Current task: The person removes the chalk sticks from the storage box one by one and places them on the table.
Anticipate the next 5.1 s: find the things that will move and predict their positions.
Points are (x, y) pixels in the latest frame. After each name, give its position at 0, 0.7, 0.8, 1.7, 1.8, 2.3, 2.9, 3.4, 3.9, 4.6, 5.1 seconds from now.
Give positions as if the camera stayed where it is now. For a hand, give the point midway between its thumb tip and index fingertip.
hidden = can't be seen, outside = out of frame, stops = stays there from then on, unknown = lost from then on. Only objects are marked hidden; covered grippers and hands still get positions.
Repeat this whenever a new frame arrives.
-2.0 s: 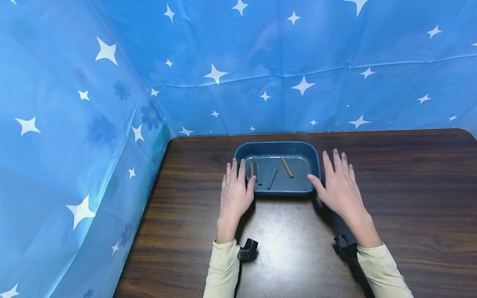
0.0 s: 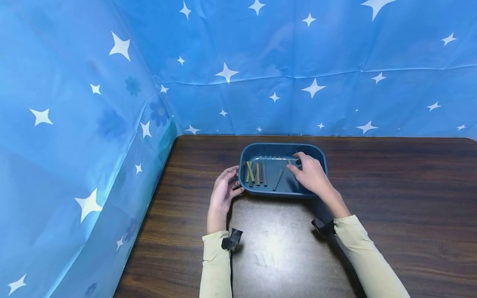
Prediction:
tan brown chalk stick: (291, 164) (291, 164) (292, 164) (298, 164) (302, 163) (333, 160) (357, 170) (369, 180) (372, 181) (370, 175) (369, 176)
right hand: (281, 159) (281, 162) (281, 162) (287, 156) (290, 155) (321, 152) (344, 161) (355, 171) (356, 174) (355, 167) (346, 154)

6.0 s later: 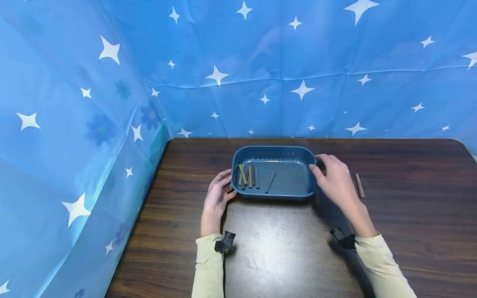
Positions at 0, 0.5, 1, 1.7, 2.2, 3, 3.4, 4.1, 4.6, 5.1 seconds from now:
blue-grey chalk stick: (270, 182) (270, 182) (270, 182) (271, 178) (266, 176) (265, 177) (271, 172) (292, 169) (306, 169) (319, 170)
right hand: (302, 160) (278, 164) (262, 170) (259, 171) (257, 172) (255, 171) (261, 164) (281, 160) (295, 160) (307, 162)

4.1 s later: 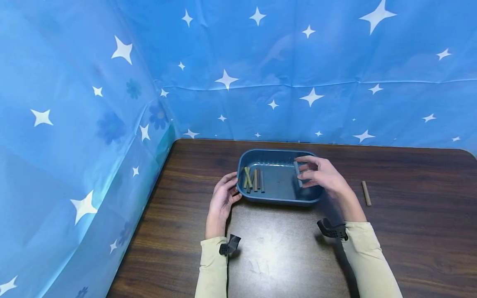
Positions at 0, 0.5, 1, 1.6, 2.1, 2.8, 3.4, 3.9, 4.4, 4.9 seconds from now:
blue-grey chalk stick: (298, 174) (312, 175) (326, 176) (342, 180) (356, 179) (365, 183) (372, 187) (371, 192) stops
right hand: (288, 166) (302, 166) (314, 169) (331, 174) (344, 173) unknown

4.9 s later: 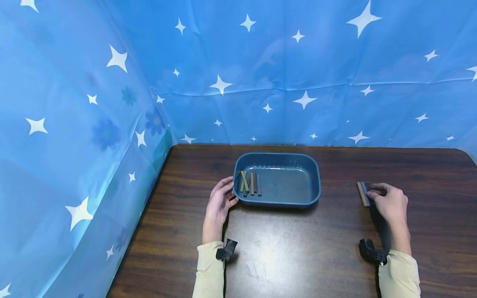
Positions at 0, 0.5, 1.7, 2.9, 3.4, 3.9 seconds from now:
right hand: (355, 186) (360, 181) (353, 171) (271, 175) (258, 180) (252, 179)

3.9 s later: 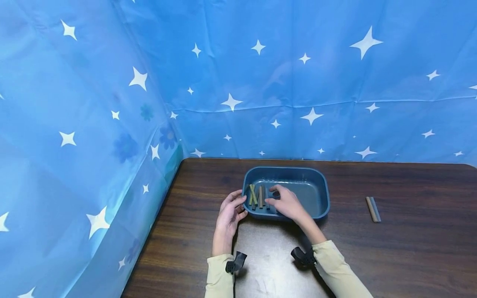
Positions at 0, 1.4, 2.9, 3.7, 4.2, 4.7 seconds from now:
dark grey chalk stick: hidden (257, 192) (255, 188) (274, 182) (293, 180) (311, 180)
right hand: (261, 191) (248, 191) (249, 180) (268, 172) (286, 170) (302, 171)

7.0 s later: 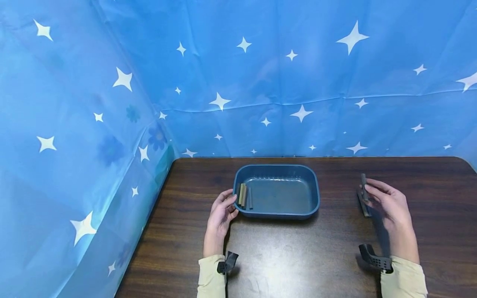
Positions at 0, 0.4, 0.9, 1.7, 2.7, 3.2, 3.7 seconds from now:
dark grey chalk stick: (364, 187) (372, 195) (372, 204) stops
right hand: (350, 179) (355, 187) (358, 195) (360, 194) (364, 185) (346, 173) (305, 167)

